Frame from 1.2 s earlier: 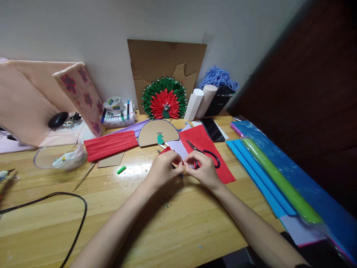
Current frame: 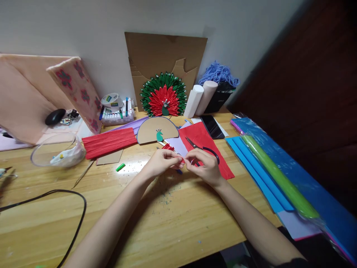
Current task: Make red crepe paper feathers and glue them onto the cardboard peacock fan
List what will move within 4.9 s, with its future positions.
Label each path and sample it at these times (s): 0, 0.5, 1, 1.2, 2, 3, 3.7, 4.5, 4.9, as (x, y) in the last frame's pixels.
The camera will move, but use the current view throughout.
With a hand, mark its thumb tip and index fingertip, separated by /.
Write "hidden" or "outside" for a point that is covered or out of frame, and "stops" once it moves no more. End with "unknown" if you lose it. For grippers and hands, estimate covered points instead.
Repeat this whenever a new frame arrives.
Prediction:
right hand: (186, 160)/(185, 161) (186, 161)/(184, 160) (184, 158)/(186, 158) (184, 159)/(186, 159) (184, 158)/(186, 155) (185, 158)/(187, 153) (187, 159)/(186, 158) stops

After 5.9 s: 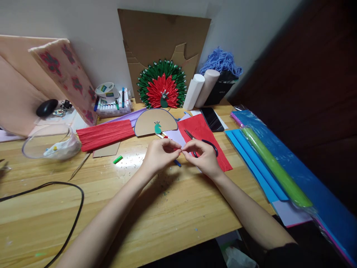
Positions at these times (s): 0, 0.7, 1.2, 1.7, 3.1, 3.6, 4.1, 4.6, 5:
left hand: (181, 152)/(181, 149) (182, 151)/(187, 148) (182, 151)/(185, 150) (180, 151)/(183, 151) (179, 152)/(183, 153) (180, 151)/(181, 156) (181, 150)/(183, 155) (179, 153)/(182, 154) (181, 145)/(181, 147)

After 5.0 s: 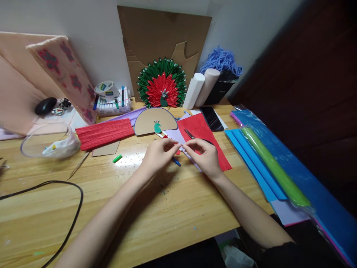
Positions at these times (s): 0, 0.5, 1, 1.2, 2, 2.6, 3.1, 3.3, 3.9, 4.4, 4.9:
small red crepe paper feather: (182, 146) (180, 147) (181, 147) (181, 145) (180, 148) (177, 149) (178, 149) (181, 150) (148, 131) stops
left hand: (180, 144)/(181, 146) (181, 145)/(179, 149) (181, 146)/(176, 149) (183, 148)/(179, 148) (180, 151)/(179, 151) (180, 153)/(179, 154) (182, 151)/(180, 153) (180, 148)/(178, 153) (148, 128)/(147, 133) stops
right hand: (185, 147)/(184, 147) (183, 146)/(183, 147) (183, 147)/(184, 149) (184, 145)/(185, 147) (183, 147)/(183, 151) (181, 150)/(182, 151) (181, 150)/(184, 150) (183, 146)/(183, 149) (185, 144)/(181, 148) (184, 143)/(180, 150) (182, 144)/(178, 151)

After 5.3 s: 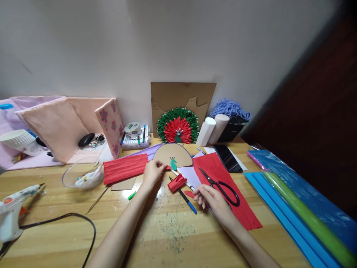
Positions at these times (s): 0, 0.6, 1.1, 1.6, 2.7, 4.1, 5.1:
small red crepe paper feather: (167, 168) (167, 168) (167, 170) (167, 169) (166, 168) (126, 195) (141, 212)
semicircular cardboard fan with green peacock: (172, 156) (172, 156) (172, 156) (172, 156) hidden (156, 182) (155, 191)
left hand: (166, 165)/(165, 167) (167, 165)/(166, 166) (169, 168)/(165, 168) (168, 167)/(165, 169) (168, 166)/(167, 165) (129, 190)/(130, 188) (149, 209)/(148, 206)

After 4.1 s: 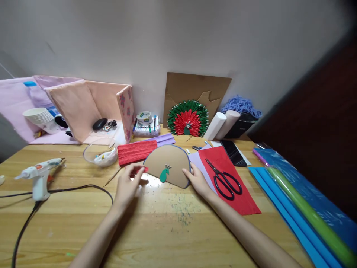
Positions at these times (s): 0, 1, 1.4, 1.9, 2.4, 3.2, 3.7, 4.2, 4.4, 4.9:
small red crepe paper feather: (144, 170) (156, 187) (156, 189) (156, 188) (155, 188) (159, 187) (159, 187) (161, 185) stops
semicircular cardboard fan with green peacock: (167, 165) (167, 173) (167, 173) (167, 173) (167, 173) (167, 172) (168, 169) stops
left hand: (144, 168)/(143, 168) (160, 187)/(159, 185) (159, 189)/(158, 183) (160, 190)/(161, 182) (160, 189)/(160, 181) (144, 170)/(145, 170) (150, 172)/(154, 173) (161, 187)/(160, 178) (161, 188)/(162, 184) (161, 187)/(162, 185)

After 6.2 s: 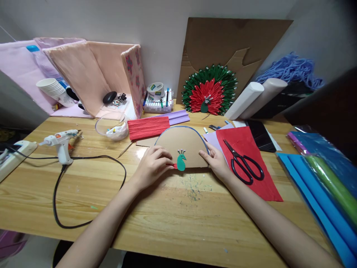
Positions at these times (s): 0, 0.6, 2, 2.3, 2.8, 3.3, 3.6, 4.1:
small red crepe paper feather: (173, 165) (175, 167) (177, 166) (174, 161) (172, 159) stops
left hand: (173, 167)/(174, 164) (175, 168)/(175, 167) (177, 169)/(179, 168) (171, 160)/(169, 154) (168, 157)/(167, 159) (172, 159)/(170, 161) stops

